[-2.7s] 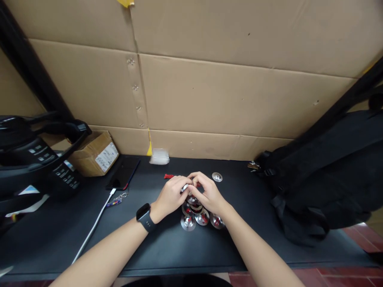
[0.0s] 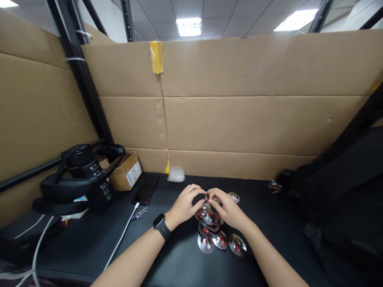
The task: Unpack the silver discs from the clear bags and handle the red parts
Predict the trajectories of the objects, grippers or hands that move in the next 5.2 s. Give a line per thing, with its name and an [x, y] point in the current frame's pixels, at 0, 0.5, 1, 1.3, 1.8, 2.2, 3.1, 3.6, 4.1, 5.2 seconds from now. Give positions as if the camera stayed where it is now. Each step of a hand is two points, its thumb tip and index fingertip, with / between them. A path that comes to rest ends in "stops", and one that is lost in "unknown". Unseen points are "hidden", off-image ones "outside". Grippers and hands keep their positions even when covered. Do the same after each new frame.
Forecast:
silver disc: [206, 198] [204, 198] [205, 202] [206, 197] [205, 205] [206, 204] [217, 186] [235, 192] stops
small red part: hidden hidden [204, 202] [201, 194] [202, 199] [205, 200] [186, 182] [186, 190] [187, 190] hidden
left hand: [203, 200]/[207, 196] [205, 200]/[205, 191] [202, 206]/[204, 193] [198, 197]/[196, 187] [203, 200]/[200, 191] [205, 202]/[201, 194] [186, 182]/[185, 181] [185, 188]/[185, 188] [185, 189]/[187, 189] [189, 190]/[191, 189]
right hand: [210, 199]/[210, 203] [208, 200]/[208, 201] [204, 213]/[204, 201] [206, 205]/[207, 197] [202, 218]/[200, 196] [201, 219]/[200, 198] [219, 191]/[215, 189] [234, 187]/[234, 186] [236, 193]/[236, 191] [224, 214]/[223, 217]

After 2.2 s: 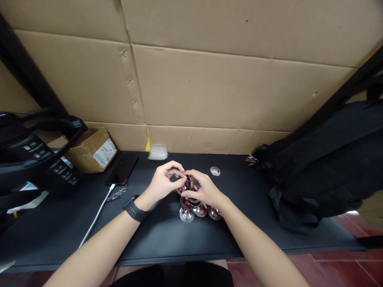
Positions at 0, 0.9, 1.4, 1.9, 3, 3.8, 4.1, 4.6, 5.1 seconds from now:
silver disc: [187, 183] [199, 164] [216, 168] [215, 170] [215, 171] [215, 171] [215, 171] [215, 171] hidden
silver disc: hidden hidden hidden [199, 192] [203, 190] [189, 179] [186, 178] [192, 176] [214, 167]
small red part: [186, 178] [167, 161] [168, 168] [168, 168] hidden hidden hidden hidden hidden
small red part: hidden hidden hidden hidden hidden hidden [186, 176] [186, 176] [170, 166]
left hand: [186, 181]/[182, 172] [166, 161]/[166, 159] [167, 167]/[167, 167] [166, 167]/[168, 167] [170, 168]/[173, 167] [186, 180]/[189, 178] [186, 179]/[187, 180] [185, 175]/[184, 177] [167, 165]/[167, 165]
right hand: [181, 196]/[181, 176] [201, 168]/[197, 166] [215, 163]/[215, 162] [217, 168]/[217, 166] [204, 188]/[203, 190] [193, 178]/[192, 179] [188, 182]/[189, 180] [190, 185]/[192, 175] [212, 172]/[213, 166]

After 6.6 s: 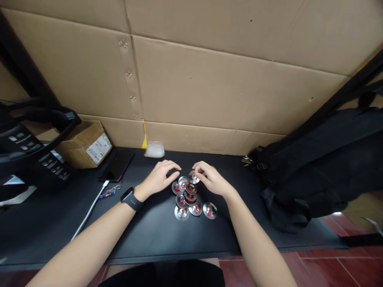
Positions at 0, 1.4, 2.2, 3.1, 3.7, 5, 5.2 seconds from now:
silver disc: [194, 176] [187, 176] [212, 167] stops
silver disc: hidden hidden [191, 188] [191, 188] [195, 169] [181, 173] [189, 164]
small red part: hidden [184, 173] [166, 168] hidden hidden hidden hidden
small red part: hidden hidden [191, 189] [191, 179] [192, 173] [176, 166] [173, 165]
left hand: [179, 172]/[181, 171] [183, 176]/[183, 168] [167, 166]/[167, 167] [165, 172]/[168, 169] [180, 178]/[182, 177] [184, 176]/[185, 175] [174, 167]/[175, 167]
right hand: [196, 174]/[197, 177] [184, 183]/[183, 173] [206, 167]/[208, 167] [193, 195]/[188, 182] [195, 179]/[193, 167] [183, 183]/[185, 168] [190, 173]/[192, 162]

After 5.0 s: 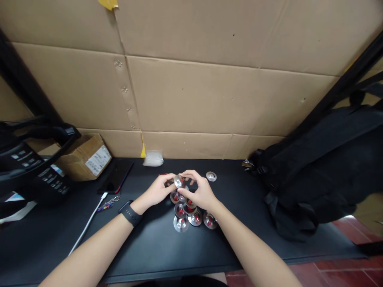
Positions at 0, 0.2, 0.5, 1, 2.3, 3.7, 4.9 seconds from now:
silver disc: [178, 181] [186, 172] [208, 172] [211, 175] [210, 176] hidden hidden
silver disc: hidden [183, 194] [183, 194] [182, 195] [181, 188] [211, 174] [210, 176]
small red part: [174, 174] [172, 173] [165, 174] hidden hidden hidden hidden
small red part: hidden hidden hidden hidden [181, 186] [163, 175] hidden
left hand: [181, 185]/[183, 183] [172, 176]/[173, 176] [162, 174]/[164, 175] [181, 194]/[188, 194] [178, 188]/[179, 190] [163, 177]/[160, 177] [183, 187]/[183, 186]
right hand: [180, 192]/[181, 176] [187, 181]/[189, 170] [208, 178]/[206, 170] [209, 181]/[208, 175] [188, 187]/[187, 190] [208, 178]/[208, 171] [183, 184]/[187, 188]

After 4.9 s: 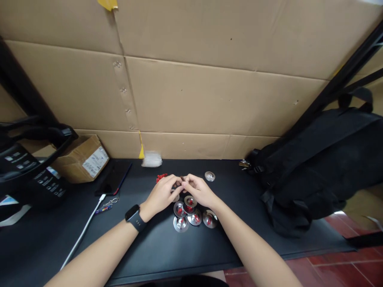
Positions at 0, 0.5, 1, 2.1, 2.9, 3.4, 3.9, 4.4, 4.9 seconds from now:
silver disc: [182, 183] [195, 174] [210, 173] hidden [210, 177] hidden hidden hidden hidden
silver disc: [190, 201] [190, 201] [190, 201] [189, 175] [179, 187] [210, 175] stops
silver disc: [173, 196] [173, 196] [173, 196] [173, 196] [173, 196] [173, 196] [173, 195] [172, 195] [180, 186]
small red part: hidden [172, 178] [164, 175] hidden hidden hidden hidden hidden hidden
small red part: hidden hidden [191, 202] [183, 173] [179, 188] [164, 176] hidden hidden hidden
small red part: hidden [173, 197] [173, 197] [173, 197] [173, 197] [173, 197] [175, 193] [177, 188] [178, 184]
left hand: [183, 187]/[183, 186] [170, 180]/[169, 182] [161, 176]/[162, 178] [177, 185]/[181, 187] [174, 192]/[176, 192] [161, 181]/[163, 181] [176, 197]/[178, 199] [171, 196]/[174, 201] [177, 185]/[180, 183]
right hand: [183, 184]/[187, 188] [191, 180]/[195, 175] [206, 178]/[209, 174] [187, 180]/[189, 172] [181, 191]/[183, 180] [211, 177]/[211, 175] [209, 178]/[207, 176] [193, 184]/[190, 178] [176, 200]/[175, 181]

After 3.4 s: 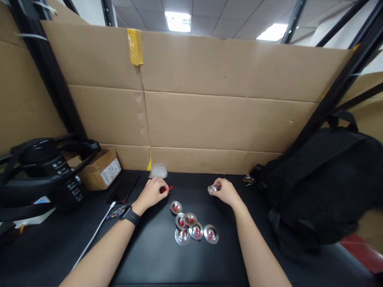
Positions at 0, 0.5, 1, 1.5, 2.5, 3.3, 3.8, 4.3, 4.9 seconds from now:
silver disc: [176, 207] [177, 206] [176, 205] [183, 196] [214, 185] [212, 189] [212, 189] hidden hidden
silver disc: [181, 221] [181, 221] [181, 221] [181, 221] [181, 221] [182, 217] [184, 194] [192, 192] [213, 188]
small red part: [176, 209] [178, 204] [180, 199] [182, 194] [170, 187] hidden hidden hidden hidden
small red part: hidden [182, 222] [182, 222] [182, 222] [182, 222] hidden hidden [176, 186] hidden
left hand: [167, 191]/[168, 192] [179, 208]/[181, 210] [175, 206]/[178, 212] [181, 195]/[183, 194] [172, 189]/[173, 187] [182, 219]/[186, 219] [184, 199]/[185, 193] [172, 191]/[173, 189] [178, 201]/[182, 202]
right hand: [214, 191]/[215, 189] [212, 192]/[211, 190] [196, 197]/[193, 191] [179, 209]/[179, 192] [210, 189]/[214, 184] [208, 188]/[208, 179] [183, 209]/[182, 192] [193, 197]/[192, 189] [212, 190]/[212, 188]

